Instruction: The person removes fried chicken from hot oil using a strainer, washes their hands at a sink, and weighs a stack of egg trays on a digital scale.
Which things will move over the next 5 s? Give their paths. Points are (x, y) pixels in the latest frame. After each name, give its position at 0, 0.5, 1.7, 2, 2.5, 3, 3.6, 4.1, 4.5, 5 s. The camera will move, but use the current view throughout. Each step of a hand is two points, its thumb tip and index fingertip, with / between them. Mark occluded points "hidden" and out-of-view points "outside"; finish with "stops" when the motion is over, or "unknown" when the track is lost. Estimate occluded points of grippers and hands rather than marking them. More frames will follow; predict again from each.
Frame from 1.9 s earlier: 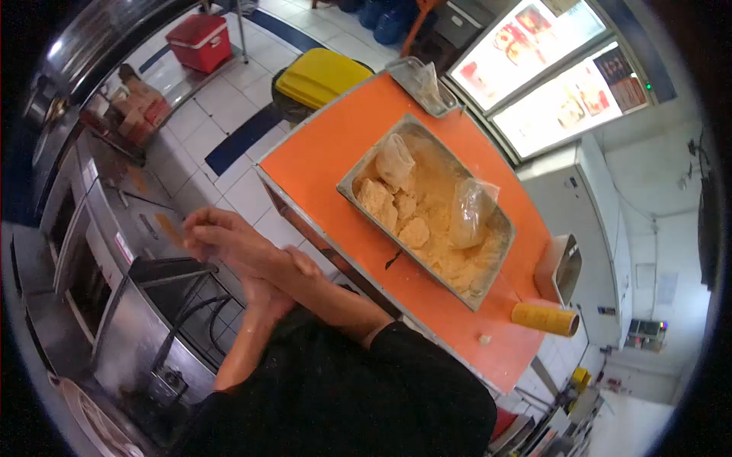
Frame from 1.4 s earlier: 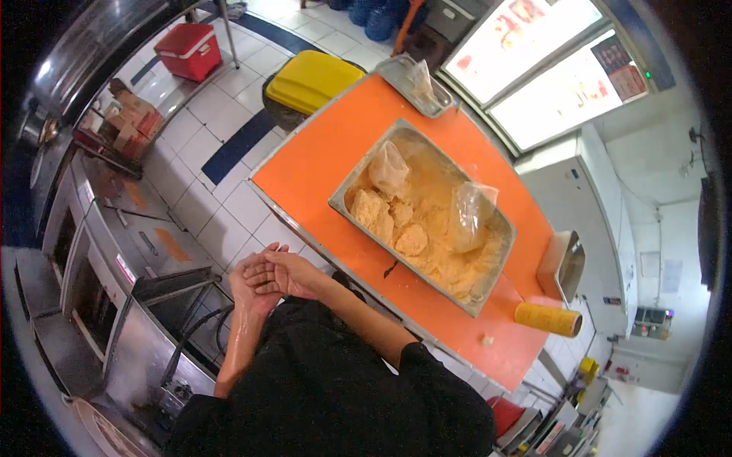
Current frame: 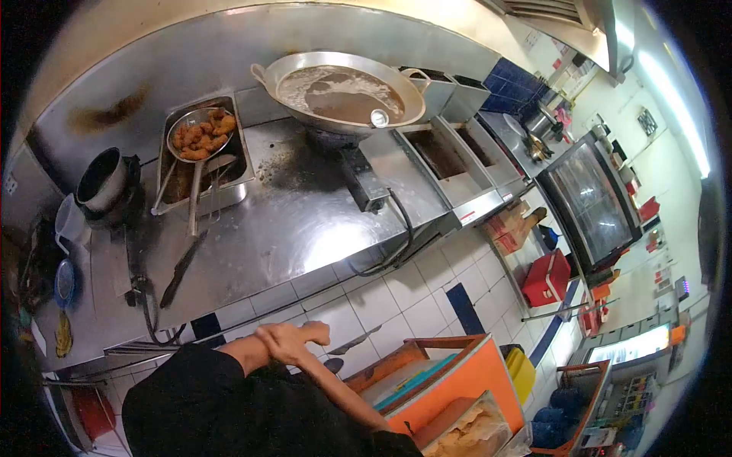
left hand: (317, 343)/(314, 340) (279, 351)/(276, 354) (151, 409)/(153, 407) (128, 417)/(131, 417) (103, 414)/(105, 414) (105, 420)/(108, 421) outside unknown
right hand: (261, 329)/(262, 331) (293, 334)/(293, 329) unknown

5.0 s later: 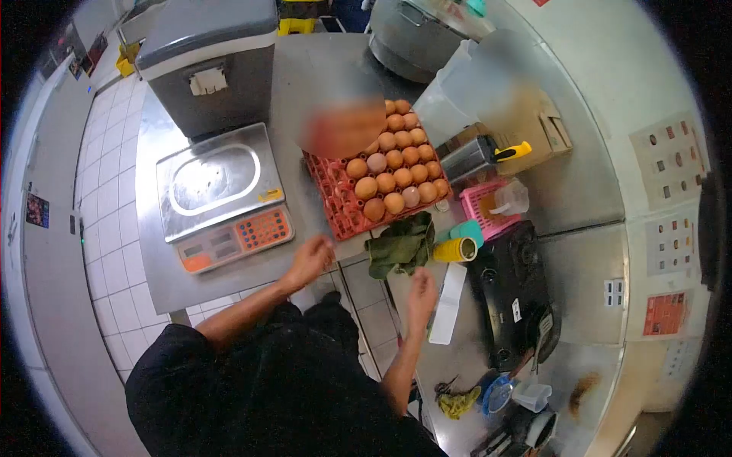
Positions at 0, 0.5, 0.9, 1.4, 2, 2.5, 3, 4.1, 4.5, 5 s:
stack of red egg trays with eggs: (375, 169) (374, 164) (372, 168) (371, 168) (363, 164) (363, 164) (363, 164) (360, 169) (352, 166) (332, 168)
digital scale with orange keypad: (223, 198) (223, 198) (223, 198) (223, 198) (223, 198) (222, 199) (224, 207) (228, 215) stops
left hand: (331, 246)/(335, 247) (313, 171)/(314, 177) (279, 234)/(269, 219) (278, 264)/(277, 233) (212, 246)/(200, 231) (152, 210)/(170, 211) (158, 216)/(173, 213) (303, 170)/(323, 167) (312, 184)/(319, 182) (318, 172)/(302, 179)
right hand: (420, 270)/(420, 267) (451, 145)/(434, 151) (439, 137)/(427, 144) (431, 142)/(421, 152) (452, 136)/(445, 136) (291, 165)/(286, 174) (302, 177)/(278, 193) (394, 132)/(379, 149) (368, 134)/(355, 151) (357, 128)/(347, 143)

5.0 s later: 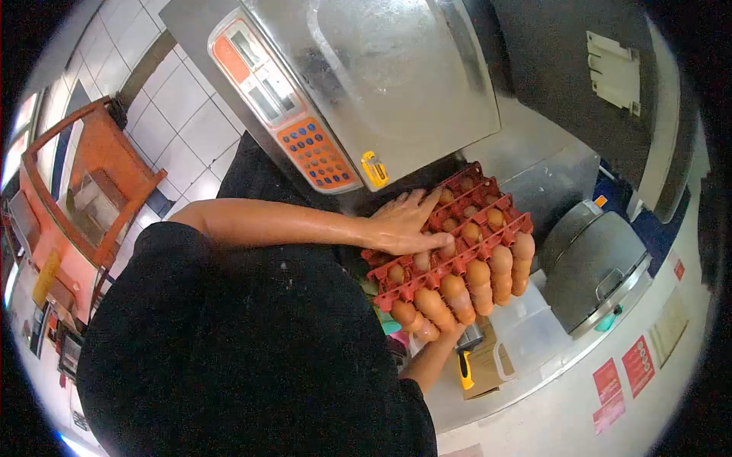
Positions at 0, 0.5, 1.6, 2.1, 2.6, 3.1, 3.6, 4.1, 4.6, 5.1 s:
stack of red egg trays with eggs: (453, 251) (454, 259) (445, 298) (461, 308) (448, 298) (467, 191) (414, 86) (394, 68) (408, 64) (416, 55)
left hand: (447, 230)/(434, 184) (448, 190)/(439, 184) (470, 196)/(451, 179) (503, 214)/(470, 182) (485, 199)/(448, 173) (518, 18)/(532, 77) outside outside outside (187, 76)/(186, 83)
right hand: (501, 263)/(483, 246) (497, 271)/(483, 262) (511, 416)/(492, 435) (500, 437)/outside (504, 397)/(474, 421) (496, 271)/(481, 248) (503, 196)/(481, 173) (510, 154)/(482, 130) (418, 240)/(420, 228) (258, 200)/(269, 200)

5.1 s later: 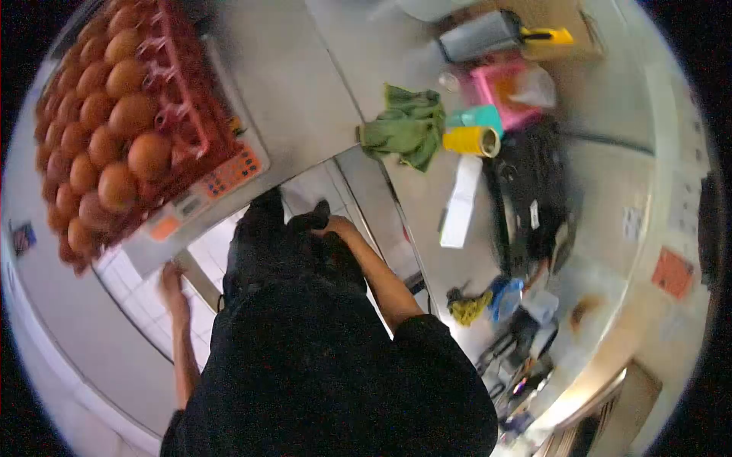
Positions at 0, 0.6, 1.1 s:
left hand: (166, 265)/(175, 267) (281, 287)/(272, 284) (218, 330)/(224, 330)
right hand: (317, 228)/(325, 218) (356, 256)/(357, 261) (269, 276)/(277, 280)

